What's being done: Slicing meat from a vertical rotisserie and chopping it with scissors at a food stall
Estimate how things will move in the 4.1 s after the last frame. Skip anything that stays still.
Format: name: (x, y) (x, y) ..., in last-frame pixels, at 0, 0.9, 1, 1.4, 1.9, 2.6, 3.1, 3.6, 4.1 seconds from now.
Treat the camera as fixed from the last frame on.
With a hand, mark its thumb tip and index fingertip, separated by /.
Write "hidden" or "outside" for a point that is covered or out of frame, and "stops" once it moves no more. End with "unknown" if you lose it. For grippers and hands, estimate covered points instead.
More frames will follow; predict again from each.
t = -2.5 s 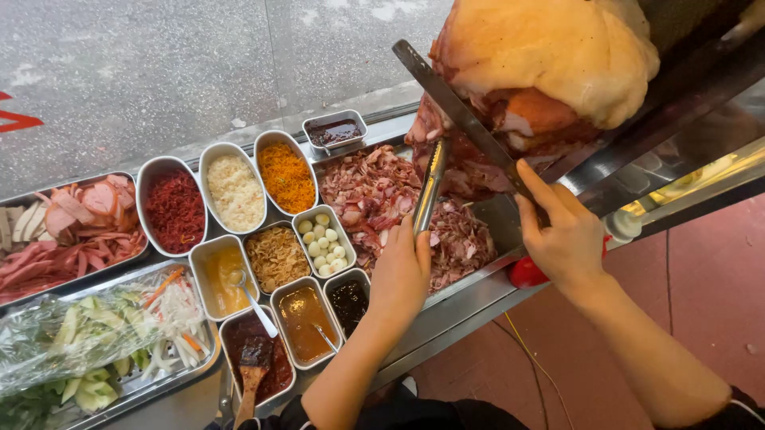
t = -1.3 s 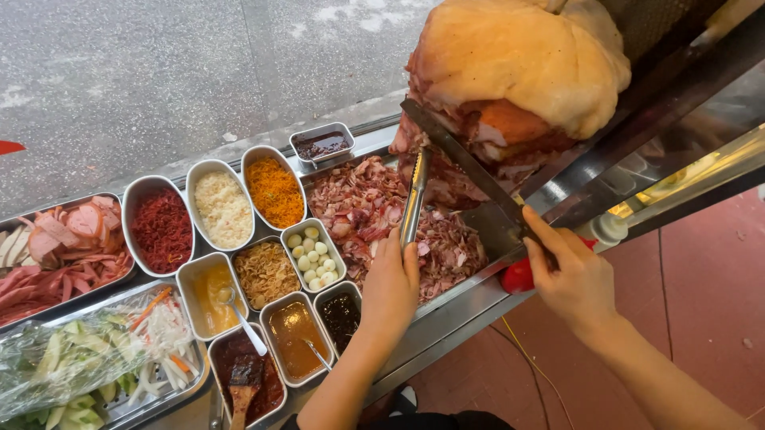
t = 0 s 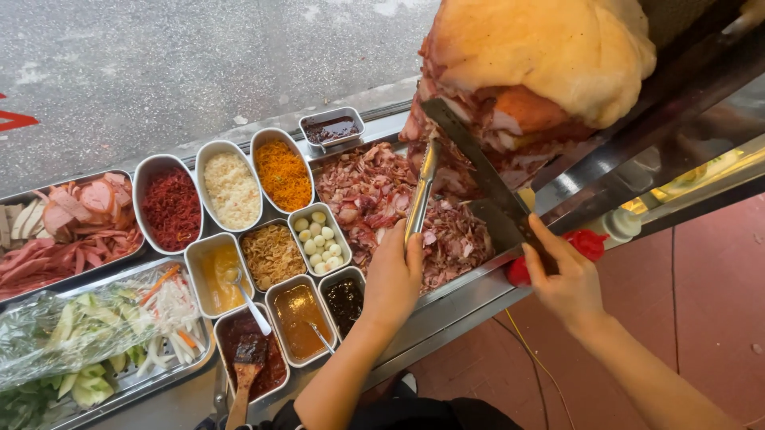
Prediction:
long carving knife with wooden handle: (493, 184) (488, 203) (480, 193) (463, 168) (476, 171) (490, 160) (467, 153) (449, 160) (445, 176)
metal tongs: (421, 201) (415, 217) (409, 224) (363, 217) (401, 217) (415, 228) (411, 224) (403, 224) (399, 226)
left hand: (420, 236)/(408, 221) (413, 249)/(403, 235) (410, 251)/(400, 237) (372, 238)/(358, 228) (400, 245)/(397, 241) (416, 255)/(412, 236) (411, 252)/(406, 233) (402, 250)/(400, 230) (394, 250)/(402, 251)
right hand: (526, 246)/(529, 219) (518, 261)/(521, 236) (514, 252)/(519, 226) (489, 235)/(496, 208) (502, 247)/(513, 221) (520, 224)/(531, 200) (497, 216)/(504, 193) (480, 227)/(485, 204) (474, 241)/(477, 218)

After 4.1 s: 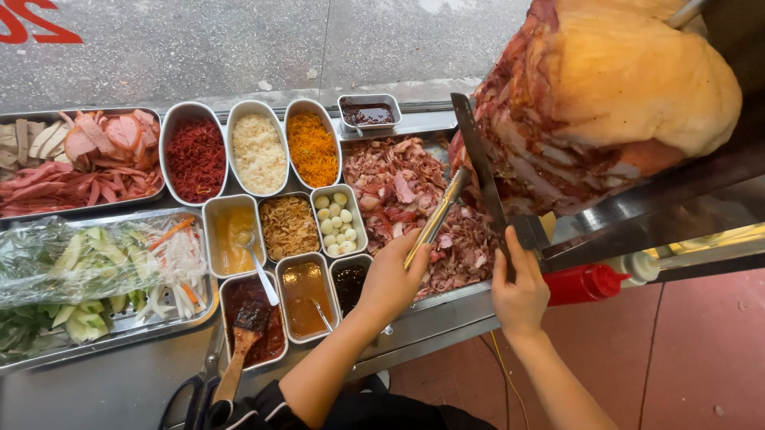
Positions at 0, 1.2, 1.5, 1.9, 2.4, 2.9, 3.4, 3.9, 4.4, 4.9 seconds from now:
long carving knife with wooden handle: (485, 183) (562, 151) (556, 212) (518, 204) (542, 210) (539, 220) (530, 225) (519, 208) (512, 193) (501, 180)
metal tongs: (434, 223) (458, 218) (471, 228) (466, 232) (450, 228) (457, 231) (455, 231) (456, 232) (452, 234) (446, 233)
left hand: (425, 246)/(432, 248) (451, 249)/(444, 228) (462, 259)/(453, 238) (463, 261)/(453, 239) (448, 257)/(438, 238) (452, 254)/(445, 240) (453, 256)/(443, 237) (452, 257)/(444, 237) (448, 252)/(440, 233) (441, 256)/(436, 240)
right hand: (500, 254)/(509, 231) (554, 236)/(581, 217) (555, 277)/(578, 260) (529, 268)/(542, 250) (543, 275)/(565, 259) (534, 292)/(557, 274) (531, 285)/(550, 269) (522, 275)/(539, 260) (516, 261)/(533, 242) (503, 249)/(520, 231)

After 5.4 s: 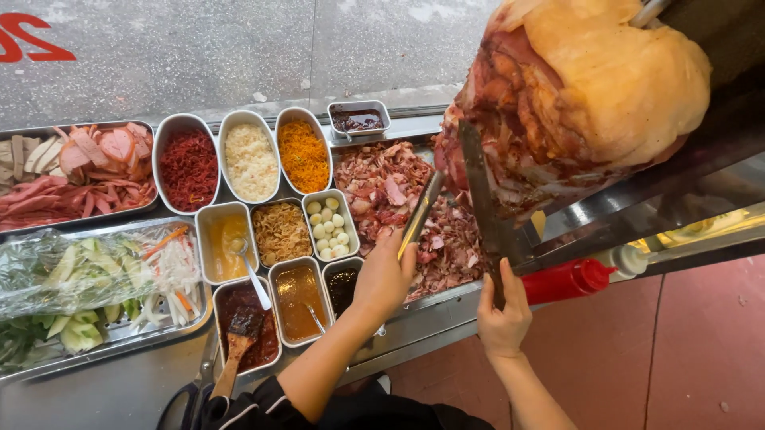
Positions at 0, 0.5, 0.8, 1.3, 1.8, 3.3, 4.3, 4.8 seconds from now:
long carving knife with wooden handle: (483, 213) (533, 184) (493, 199) (492, 255) (474, 269) (476, 258) hidden hidden
metal tongs: (415, 225) (428, 214) (438, 242) (431, 247) (410, 252) (399, 255) hidden hidden
left hand: (413, 244)/(412, 244) (428, 241)/(420, 225) (431, 262)/(434, 252) (423, 266)/(433, 262) (406, 271)/(415, 270) (402, 279)/(399, 271) unknown
right hand: (488, 278)/(504, 262) (518, 261)/(544, 245) (500, 264)/(515, 246) (501, 318)/(514, 298) (488, 328)/(495, 306) (498, 318)/(513, 293) outside unknown

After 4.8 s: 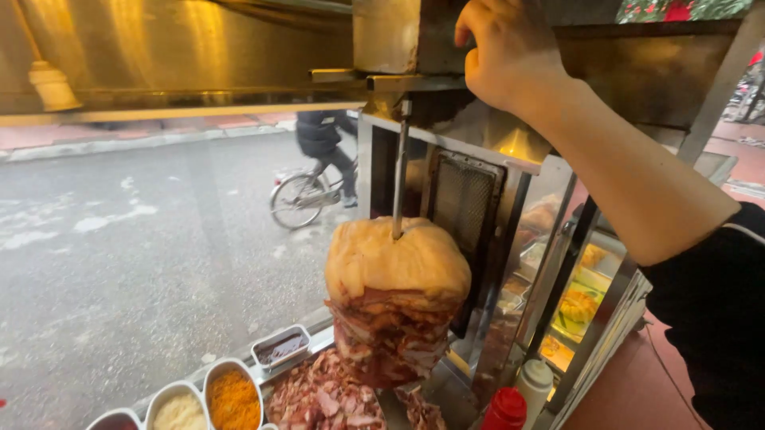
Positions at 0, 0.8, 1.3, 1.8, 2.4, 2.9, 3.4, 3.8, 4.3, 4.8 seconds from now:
right hand: (484, 49)/(467, 45) outside outside outside outside outside outside outside outside outside

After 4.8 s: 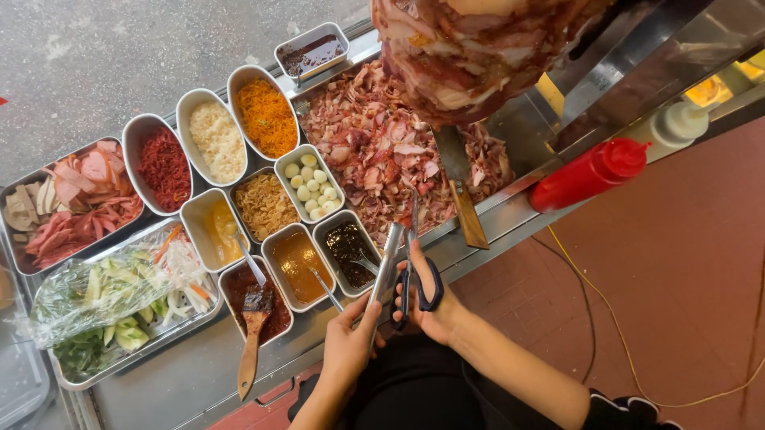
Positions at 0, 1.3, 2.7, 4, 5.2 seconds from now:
metal tongs: (384, 278) (373, 278) (387, 231) (345, 245) (361, 223)
black-handled scissors: (412, 251) (413, 265) (434, 277) (425, 264) (432, 271)
left hand: (378, 304)/(380, 290) (369, 301)/(369, 289) (394, 242)/(378, 243) (329, 265)/(331, 254) (359, 234)/(357, 226)
right hand: (418, 241)/(401, 269) (415, 252)/(404, 282) (425, 274)/(424, 291) (423, 269)/(426, 280) (435, 268)/(430, 283)

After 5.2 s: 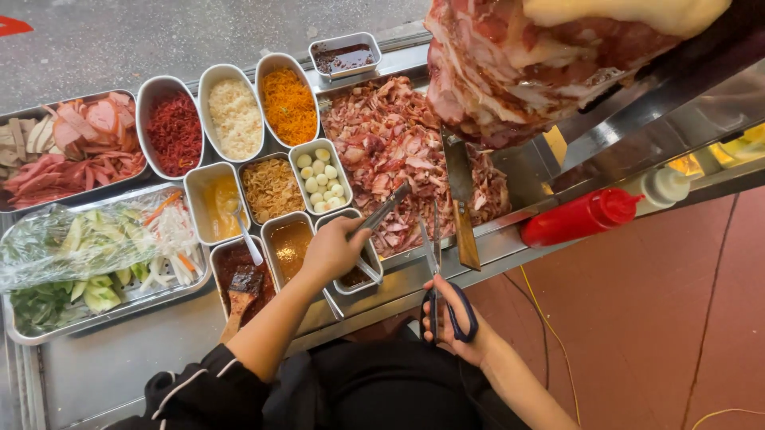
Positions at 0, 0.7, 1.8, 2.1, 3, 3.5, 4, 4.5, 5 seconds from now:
metal tongs: (372, 221) (359, 246) (371, 198) (362, 218) (378, 253) (371, 248) (378, 261) (365, 255) (358, 234)
black-handled scissors: (436, 276) (423, 260) (434, 273) (421, 263) (423, 264) (425, 265) (415, 271) (431, 273) (433, 271)
left hand: (369, 230)/(366, 224) (352, 254)/(350, 251) (368, 204)/(372, 212) (358, 225)/(363, 224) (377, 265)/(374, 260) (368, 261)/(364, 255) (377, 270)/(373, 269) (366, 269)/(356, 262) (353, 246)/(351, 234)
right hand: (436, 275)/(427, 290) (414, 259)/(416, 275) (423, 279)/(428, 292) (419, 264)/(411, 278) (406, 266)/(410, 278) (418, 269)/(417, 284) (403, 274)/(410, 283) (417, 275)/(423, 292) (421, 276)/(425, 286)

